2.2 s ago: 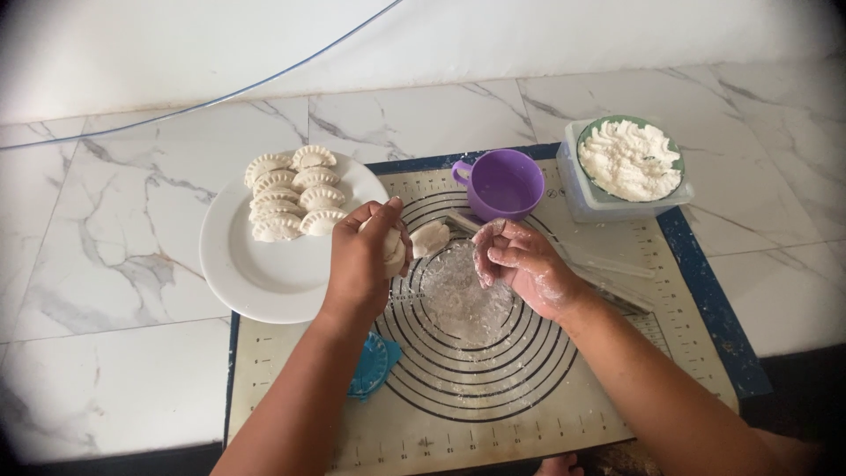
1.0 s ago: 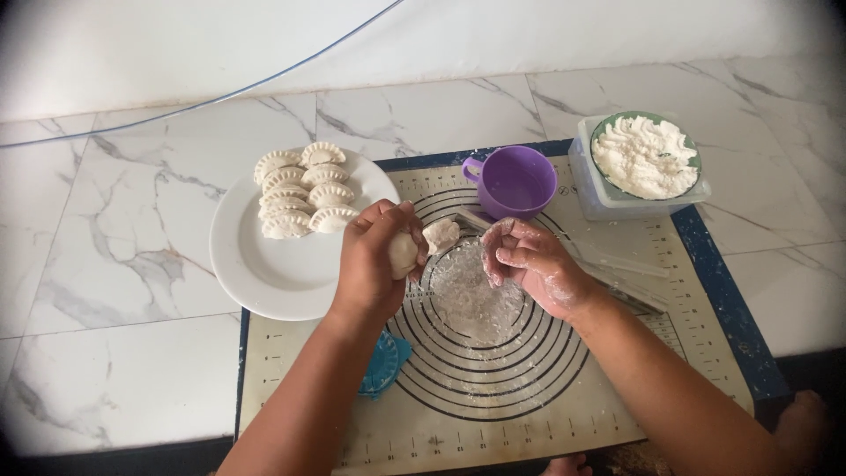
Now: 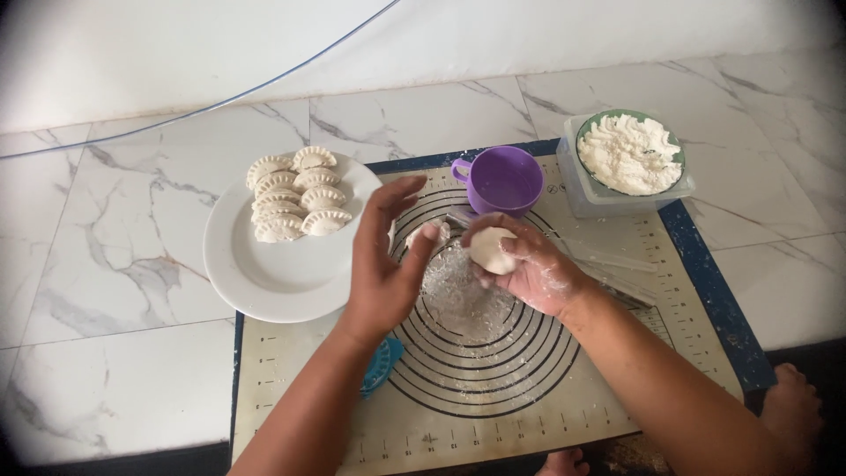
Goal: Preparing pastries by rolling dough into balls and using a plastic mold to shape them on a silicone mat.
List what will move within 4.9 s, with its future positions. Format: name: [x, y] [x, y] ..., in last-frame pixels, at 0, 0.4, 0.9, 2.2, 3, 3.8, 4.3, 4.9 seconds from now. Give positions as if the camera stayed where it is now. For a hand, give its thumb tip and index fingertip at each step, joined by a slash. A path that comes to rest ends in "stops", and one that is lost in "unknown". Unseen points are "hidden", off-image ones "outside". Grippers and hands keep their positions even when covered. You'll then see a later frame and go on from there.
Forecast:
larger dough ball: [493, 250] [502, 262] [509, 279] [511, 255] [518, 277] [522, 279] [498, 257] [491, 254]
left hand: [433, 228]/[414, 177] [424, 216]/[423, 199] [430, 219]/[435, 214] stops
right hand: [497, 243]/[465, 224] [485, 256]/[475, 248] [481, 254]/[499, 272] [508, 219]/[478, 228] [494, 246]/[505, 263] [498, 247]/[507, 264] [498, 229]/[471, 228] [496, 221]/[468, 221]

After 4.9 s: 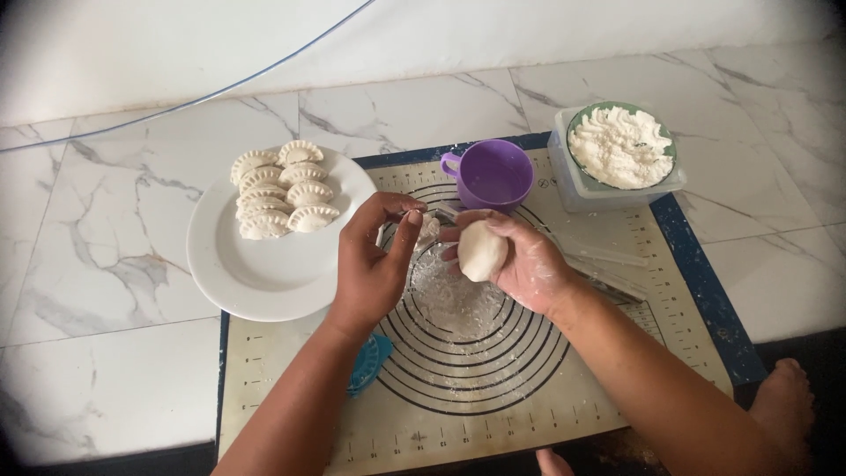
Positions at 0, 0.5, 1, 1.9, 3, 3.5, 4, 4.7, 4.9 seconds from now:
larger dough ball: [481, 250] [500, 256] [507, 265] [485, 240] [499, 259] [490, 256] [510, 269] [477, 249] [469, 243]
right hand: [486, 216]/[458, 216] [491, 219]/[481, 241] [486, 224]/[492, 253] [493, 215]/[467, 207] [482, 239]/[481, 241] [477, 234]/[466, 225] [483, 221]/[493, 251] [486, 233]/[466, 215] [476, 229]/[468, 207]

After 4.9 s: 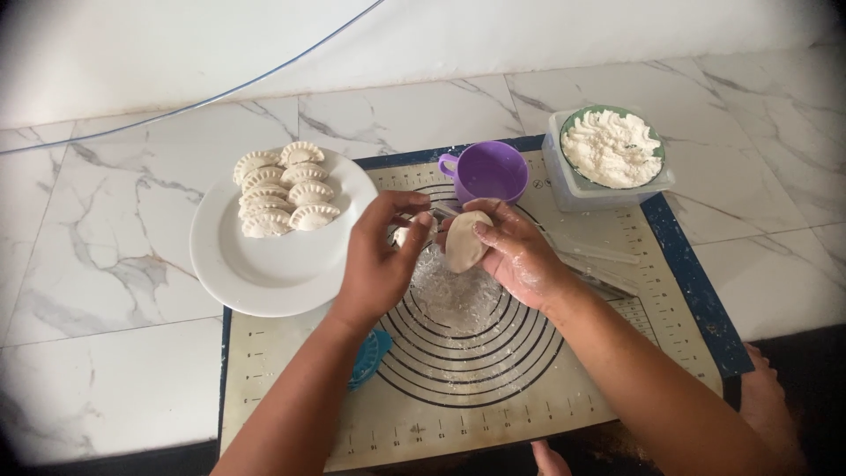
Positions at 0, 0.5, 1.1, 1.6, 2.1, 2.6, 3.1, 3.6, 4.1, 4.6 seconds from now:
larger dough ball: [467, 241] [469, 229] [461, 229] [465, 244] [490, 227] [488, 239] [500, 260] [471, 252] [498, 254] [496, 248]
small smooth dough piece: hidden hidden hidden hidden [410, 204] [420, 223] [427, 235] [434, 247] [440, 258] hidden
left hand: [426, 215]/[425, 200] [464, 251]/[446, 220] [464, 245]/[449, 214] [465, 255]/[453, 228] [425, 216]/[412, 196] [420, 236]/[421, 208] [416, 247]/[421, 221] [424, 256]/[432, 232] [433, 271]/[442, 251] [431, 266]/[436, 244]
right hand: [474, 226]/[466, 205] [478, 229]/[483, 201] [467, 242]/[471, 204] [468, 252]/[470, 221] [492, 221]/[476, 197] [498, 212]/[471, 211] [474, 227]/[491, 256] [476, 226]/[453, 225] [491, 209]/[479, 246] [500, 214]/[475, 233]

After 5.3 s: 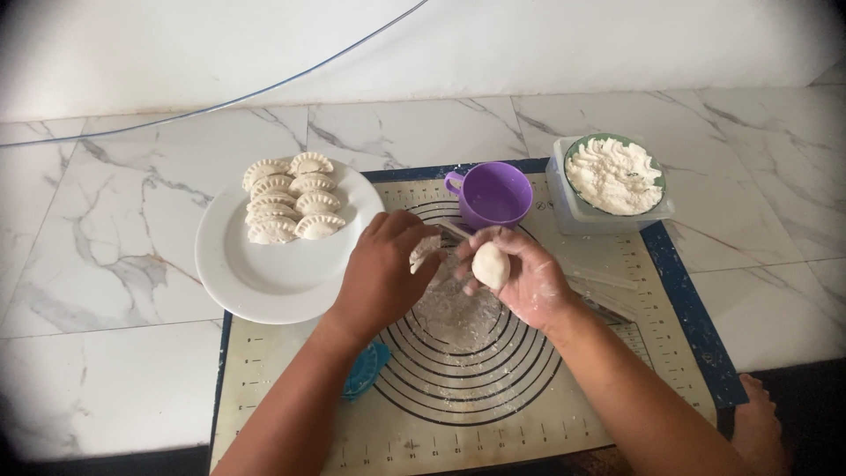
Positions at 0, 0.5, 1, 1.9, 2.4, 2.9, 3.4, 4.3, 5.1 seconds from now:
larger dough ball: [490, 266] [503, 279] [485, 264] [507, 287] [505, 282] [470, 256] [459, 247] [466, 256] [467, 252]
left hand: [436, 253]/[438, 232] [432, 237]/[431, 226] [429, 235]/[429, 226] [428, 242]/[431, 228] [433, 243]/[434, 232] [439, 247]/[443, 224] [458, 258]/[453, 230] [465, 272]/[461, 245] [463, 260]/[458, 233]
right hand: [494, 237]/[470, 243] [496, 229]/[483, 272] [484, 231]/[464, 236] [493, 236]/[500, 280] [495, 231]/[497, 276] [478, 254]/[471, 230] [463, 268]/[456, 244] [467, 267]/[466, 260] [472, 257]/[471, 229]

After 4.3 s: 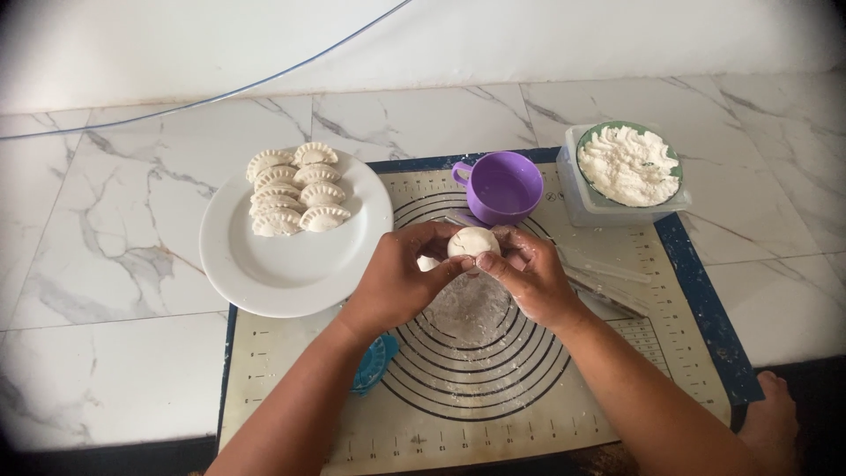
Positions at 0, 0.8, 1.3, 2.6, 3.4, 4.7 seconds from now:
larger dough ball: [473, 246] [475, 242] [471, 243] [517, 244] [537, 260] [498, 173]
left hand: [473, 263]/[469, 235] [471, 250]/[466, 222] [459, 243]/[467, 226] [409, 202]/[415, 184] [407, 203]/[428, 192] [423, 211]/[430, 199]
right hand: [475, 258]/[473, 250] [480, 247]/[479, 219] [483, 249]/[479, 227] [517, 236]/[497, 207] [529, 210]/[526, 247] [506, 191]/[503, 177]

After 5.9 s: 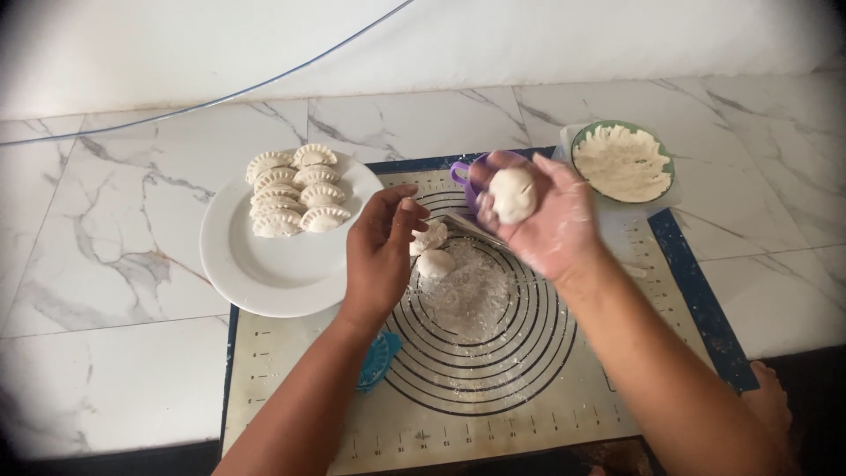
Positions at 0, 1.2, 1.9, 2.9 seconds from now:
larger dough ball: [512, 194] [487, 265] [486, 245] [484, 230]
right hand: [537, 157]/[499, 156] [469, 209]/[485, 248] [482, 197]/[472, 223] [484, 194]/[470, 206]

